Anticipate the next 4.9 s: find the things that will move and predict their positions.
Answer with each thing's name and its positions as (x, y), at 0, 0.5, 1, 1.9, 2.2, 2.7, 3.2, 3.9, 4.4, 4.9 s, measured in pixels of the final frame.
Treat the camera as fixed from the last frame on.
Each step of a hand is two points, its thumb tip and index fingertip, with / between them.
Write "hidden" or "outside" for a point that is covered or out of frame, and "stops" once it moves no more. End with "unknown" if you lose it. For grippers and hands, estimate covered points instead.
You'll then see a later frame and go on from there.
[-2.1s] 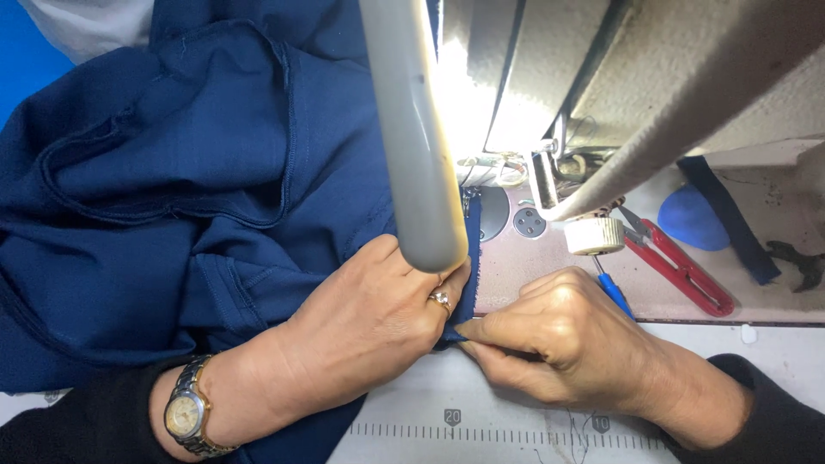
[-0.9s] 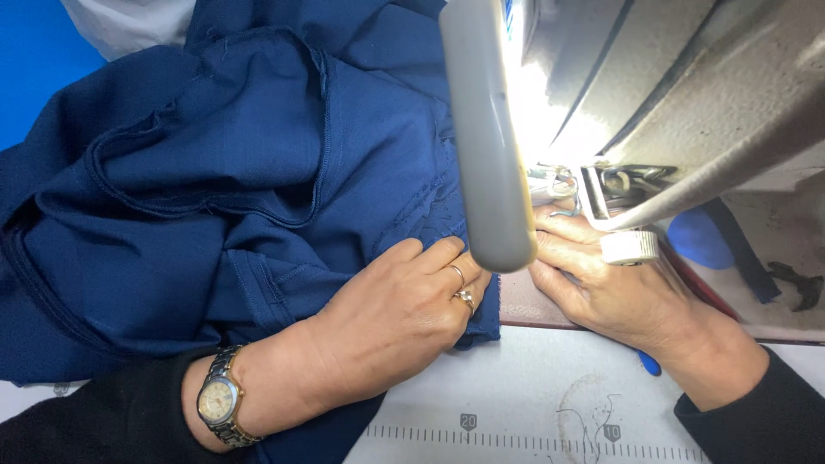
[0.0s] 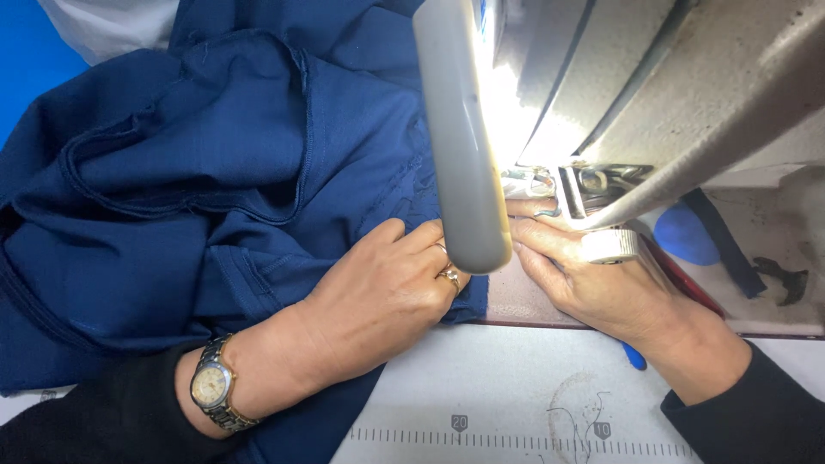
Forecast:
left hand: (451, 275)/(440, 296) (439, 261)/(431, 288) (454, 268)/(450, 277) (453, 282)/(455, 284) (451, 283)/(447, 286) (448, 270)/(436, 288) (449, 262)/(437, 277) (458, 307)/(442, 306) (470, 286)/(446, 309) (473, 340)/(460, 295)
right hand: (526, 239)/(509, 240) (526, 233)/(492, 220) (490, 321)/(473, 294) (520, 264)/(489, 253) (516, 266)/(494, 261) (514, 256)/(496, 253) (519, 243)/(502, 244) (526, 258)/(481, 251) stops

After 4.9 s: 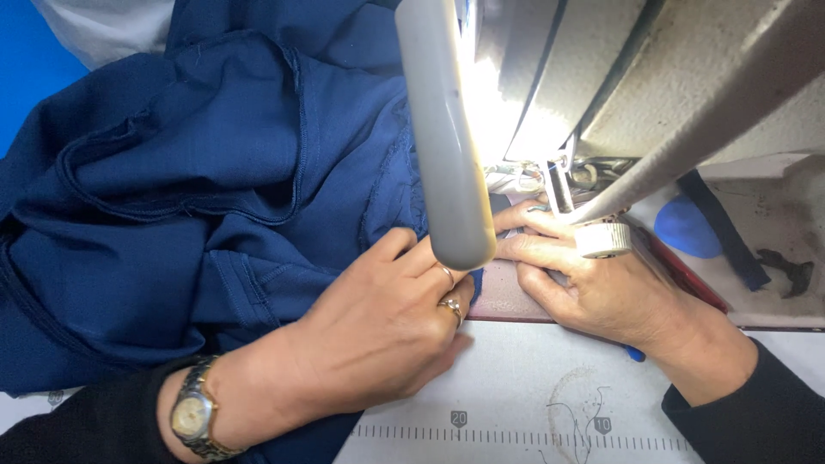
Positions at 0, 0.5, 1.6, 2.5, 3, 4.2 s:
navy blue garment: (239, 196) (242, 195) (242, 197) (237, 197) (255, 208) (249, 205)
left hand: (473, 337)/(459, 293) (456, 357)/(454, 288) (451, 311)/(438, 293) (415, 279)/(400, 316) (473, 329)/(449, 310) (455, 310)/(443, 304)
right hand: (528, 254)/(482, 254) (523, 255)/(488, 253) (528, 245)/(507, 249) (514, 256)/(483, 254) (516, 256)/(488, 257) (478, 307)/(465, 279)

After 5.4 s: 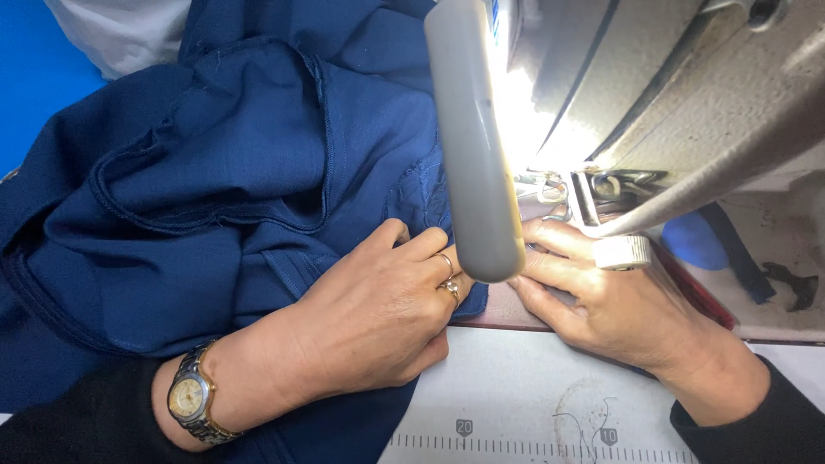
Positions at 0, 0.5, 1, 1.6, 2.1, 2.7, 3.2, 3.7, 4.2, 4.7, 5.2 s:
left hand: (446, 332)/(441, 298) (448, 325)/(449, 290) (449, 316)/(444, 289) (455, 301)/(445, 284) (466, 290)/(446, 307) (435, 286)/(429, 298) (453, 278)/(453, 299) (454, 315)/(453, 311) (440, 318)/(446, 284) (440, 323)/(452, 280) (441, 313)/(451, 274)
right hand: (516, 274)/(504, 273) (516, 269)/(498, 266) (519, 262)/(503, 259) (525, 250)/(517, 253) (527, 260)/(515, 268) (489, 269)/(481, 254) (499, 264)/(506, 276) (500, 282)/(496, 277) (504, 279)/(491, 272) (513, 271)/(507, 272) (519, 262)/(510, 268)

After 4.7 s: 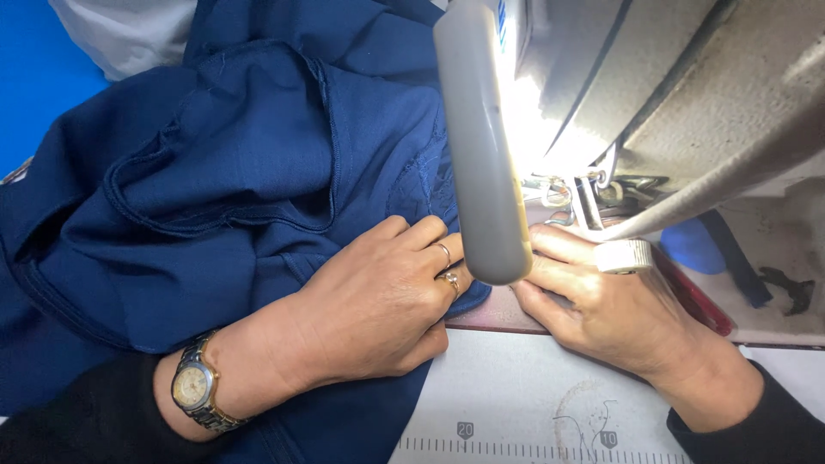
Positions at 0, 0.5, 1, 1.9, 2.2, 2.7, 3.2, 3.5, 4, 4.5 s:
left hand: (440, 325)/(453, 282) (441, 315)/(452, 276) (451, 305)/(456, 265) (452, 289)/(434, 318) (441, 289)/(429, 314) (496, 315)/(489, 309) (465, 296)/(460, 303) (456, 291)/(457, 290) (458, 293)/(462, 286) (456, 287)/(461, 282)
right hand: (513, 273)/(507, 275) (519, 265)/(510, 270) (523, 258)/(521, 265) (519, 264)/(524, 279) (516, 268)/(518, 278) (502, 275)/(499, 272) (501, 280)/(491, 272) (496, 285)/(509, 286) (514, 272)/(505, 272) (518, 264)/(527, 279)

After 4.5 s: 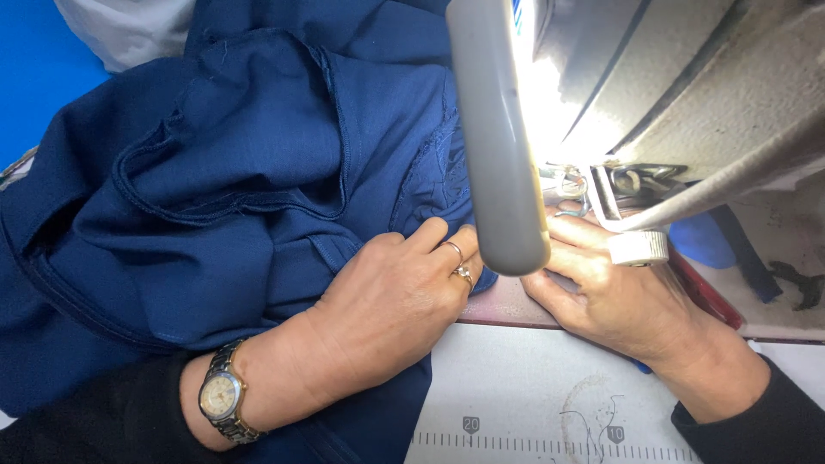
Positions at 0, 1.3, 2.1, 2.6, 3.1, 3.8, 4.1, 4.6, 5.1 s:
blue-handled screwdriver: (642, 366) (642, 366) (642, 366) (642, 366) (642, 366) (642, 366) (642, 366) (636, 367) (615, 354)
left hand: (461, 281)/(467, 275) (472, 279)/(467, 277) (464, 265)/(466, 267) (473, 259)/(450, 288) (457, 263)/(443, 290) (494, 284)/(478, 309) (481, 283)/(469, 299) stops
right hand: (525, 257)/(534, 273) (525, 254)/(539, 268) (527, 253)/(522, 254) (522, 260)/(524, 270) (524, 256)/(537, 271) (516, 264)/(524, 266) (505, 277)/(518, 278) (538, 244)/(558, 270) (537, 238)/(558, 263)

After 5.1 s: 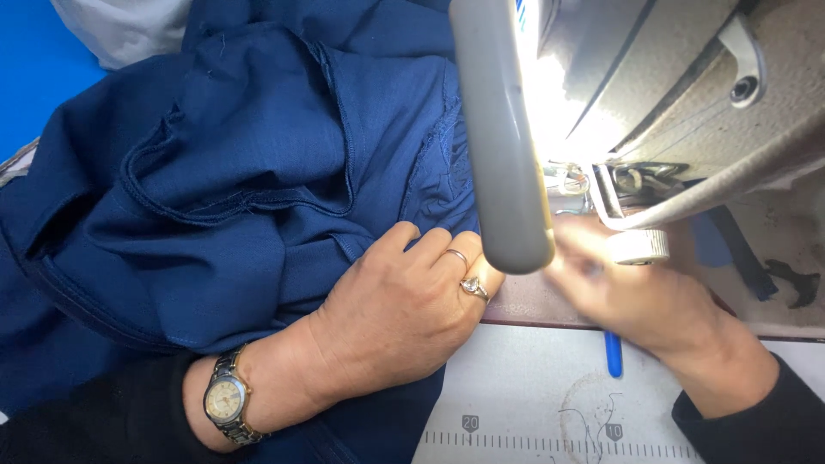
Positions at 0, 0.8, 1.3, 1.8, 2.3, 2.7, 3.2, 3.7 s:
left hand: (475, 283)/(472, 294) (476, 274)/(472, 273) (473, 276)/(468, 279) (468, 274)/(465, 274) (465, 267)/(462, 273) (469, 264)/(457, 276) (468, 259)/(458, 268) (473, 257)/(458, 269)
right hand: (536, 235)/(557, 260) (497, 279)/(501, 280) (525, 257)/(545, 271) (516, 258)/(539, 270) (518, 251)/(523, 257) (520, 252)/(514, 252) (516, 250)/(521, 253) (518, 247)/(545, 263)

